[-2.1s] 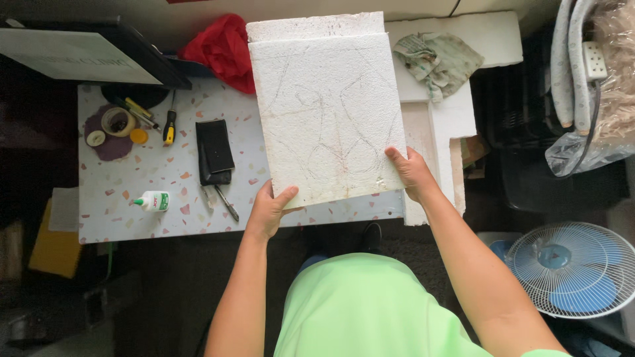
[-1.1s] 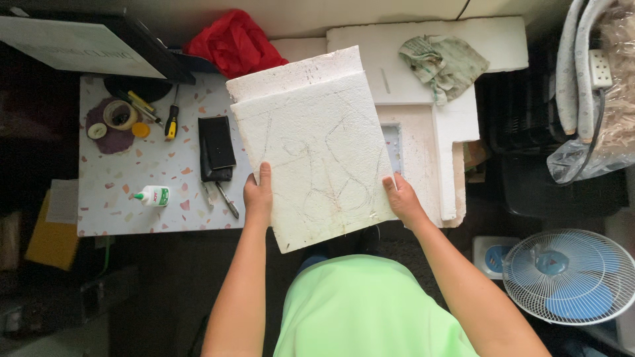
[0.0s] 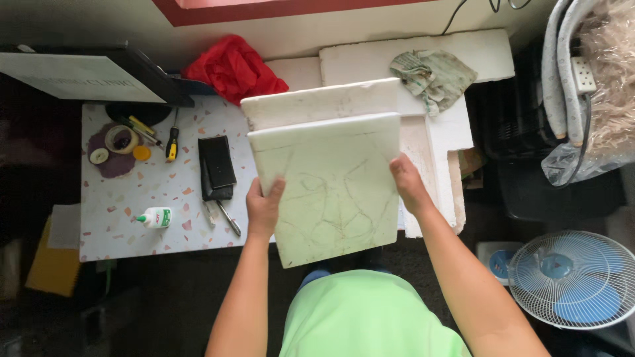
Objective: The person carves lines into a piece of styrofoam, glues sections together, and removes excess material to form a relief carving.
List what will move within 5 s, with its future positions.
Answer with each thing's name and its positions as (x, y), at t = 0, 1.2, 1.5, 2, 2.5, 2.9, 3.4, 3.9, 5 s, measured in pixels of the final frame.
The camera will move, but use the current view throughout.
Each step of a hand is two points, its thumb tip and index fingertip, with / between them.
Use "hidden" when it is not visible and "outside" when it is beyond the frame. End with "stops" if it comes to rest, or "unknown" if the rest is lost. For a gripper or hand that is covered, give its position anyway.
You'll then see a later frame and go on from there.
layered white styrofoam board with sketch: (327, 174) (350, 158) (335, 166) (325, 172) (328, 170) (330, 168) (317, 161) (322, 149) (320, 152)
left hand: (283, 178)/(276, 181) (324, 173)/(303, 157) (286, 145)/(276, 143) (273, 157)/(265, 156) (279, 158)/(271, 156) (281, 154)/(274, 153) (260, 141)/(258, 145) (246, 146)/(265, 139) (262, 168)/(266, 179)
right hand: (391, 160)/(384, 159) (418, 137)/(394, 154) (403, 144)/(394, 159) (396, 151)/(386, 163) (393, 136)/(390, 150) (394, 133)/(393, 147) (386, 145)/(382, 161) (393, 141)/(389, 159) (379, 153)/(378, 136)

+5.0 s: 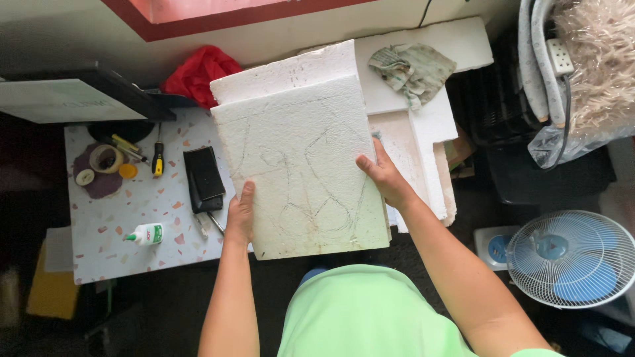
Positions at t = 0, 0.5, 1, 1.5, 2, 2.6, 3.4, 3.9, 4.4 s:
layered white styrofoam board with sketch: (301, 156) (304, 168) (312, 205) (318, 213) stops
left hand: (246, 176)/(252, 186) (258, 184)/(261, 194) (273, 224)/(270, 227) (282, 230)/(278, 233) (274, 227)/(268, 229) (248, 216)/(252, 211) (325, 231)/(302, 197) (323, 222)/(302, 195) (329, 216)/(310, 198)
right hand: (357, 153)/(356, 135) (363, 161)/(366, 168) (358, 196)/(359, 203) (365, 203)/(369, 208) (364, 205)/(371, 212) (367, 204)/(377, 204) (334, 223)/(332, 200) (370, 189)/(367, 182) (370, 120)/(370, 121)

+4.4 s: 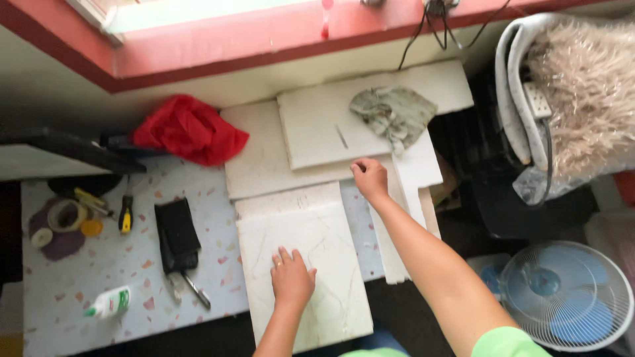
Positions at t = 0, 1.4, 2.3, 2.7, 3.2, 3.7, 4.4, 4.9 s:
red bag: (189, 131) (189, 131) (189, 131) (189, 131) (189, 131) (185, 126) (259, 186) (275, 211)
thin metal cutter blade: (341, 136) (350, 177) (372, 240) (332, 245) (302, 240) (298, 242) (313, 255) (313, 255)
left hand: (314, 270)/(292, 250) (322, 269)/(306, 241) (325, 268)/(312, 240) (307, 259)/(299, 243) (220, 192)/(215, 179) (233, 143)/(215, 126) (290, 239)/(295, 235) (234, 230)/(262, 232)
right hand: (353, 166)/(353, 166) (357, 187)/(355, 187) (374, 249)/(372, 243) (339, 255)/(337, 250) (308, 250)/(307, 247) (302, 242)/(300, 239) (328, 233)/(329, 235) (310, 242)/(300, 240)

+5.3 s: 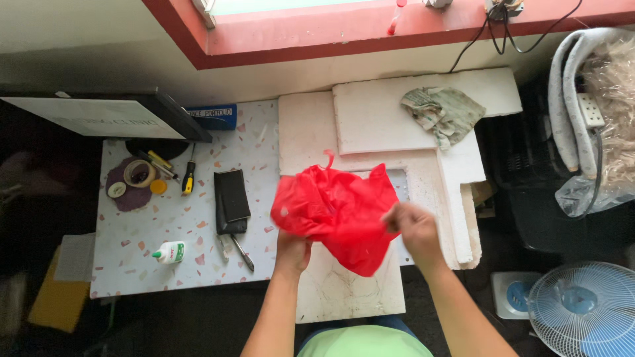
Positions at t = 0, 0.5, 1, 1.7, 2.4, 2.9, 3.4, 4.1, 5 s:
red bag: (337, 214) (324, 231) (341, 226) (342, 208) (325, 192) (318, 128) (316, 128) stops
left hand: (318, 233)/(313, 205) (318, 232)/(313, 208) (276, 242)/(285, 207) (304, 202)/(314, 189) (295, 203)/(296, 166) (284, 140)/(278, 109) (285, 135)/(276, 107) (321, 217)/(316, 207) (335, 261)/(334, 242)
right hand: (396, 210)/(381, 221) (367, 216)/(360, 199) (397, 185)/(392, 180) (374, 179)/(375, 166) (332, 221)/(320, 178) (336, 130)/(335, 123) (322, 125)/(313, 112) (390, 248)/(388, 246) (355, 231)/(359, 232)

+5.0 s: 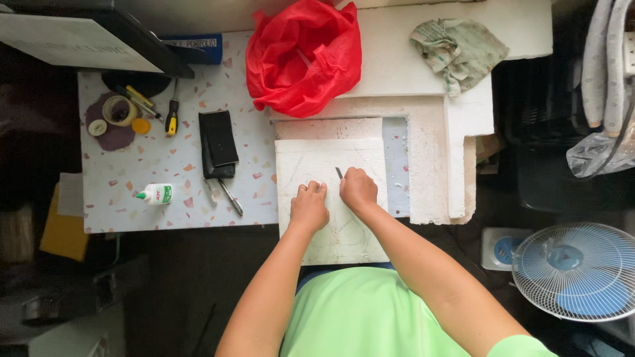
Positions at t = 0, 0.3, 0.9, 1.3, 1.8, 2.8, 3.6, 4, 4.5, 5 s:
thin metal cutter blade: (339, 174) (339, 173) (366, 169) (382, 170) (384, 174) (389, 184) (373, 187) (383, 180) (397, 178) (376, 174)
left hand: (321, 209)/(322, 190) (319, 208)/(323, 188) (320, 209)/(323, 189) (334, 192)/(332, 176) (355, 199)/(345, 162) (379, 179)/(371, 177) (364, 179)/(363, 183) (368, 172)/(361, 177) (314, 238)/(293, 249) (325, 251)/(321, 247)
right hand: (345, 179)/(349, 181) (344, 179)/(347, 180) (369, 176)/(380, 171) (384, 177)/(391, 174) (386, 179)/(388, 175) (390, 184)/(387, 184) (379, 196)/(380, 192) (388, 191)/(388, 185) (401, 191)/(400, 188) (386, 181)/(383, 182)

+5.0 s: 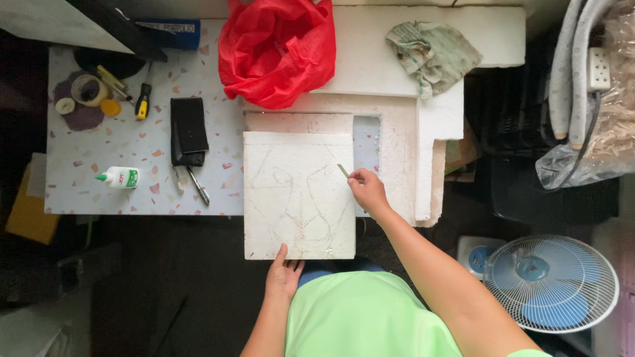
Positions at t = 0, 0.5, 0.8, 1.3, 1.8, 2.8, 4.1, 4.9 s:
layered white styrofoam board with sketch: (300, 186) (276, 193) (273, 193) (273, 163) (274, 158) (294, 164) (296, 172) (298, 170)
thin metal cutter blade: (343, 172) (343, 171) (354, 134) (366, 104) (368, 108) (369, 120) (349, 114) (355, 141)
left hand: (286, 245)/(284, 242) (247, 253)/(247, 238) (228, 242)/(210, 224) (222, 209)/(204, 174) (215, 199)/(201, 160) (338, 134)/(328, 106) (336, 145)/(327, 123) (325, 137)/(317, 116)
right hand: (350, 179)/(348, 180) (350, 180)/(347, 184) (358, 146)/(357, 142) (366, 118)/(366, 116) (371, 125)/(370, 119) (370, 131)/(374, 128) (358, 132)/(352, 125) (362, 150)/(357, 149)

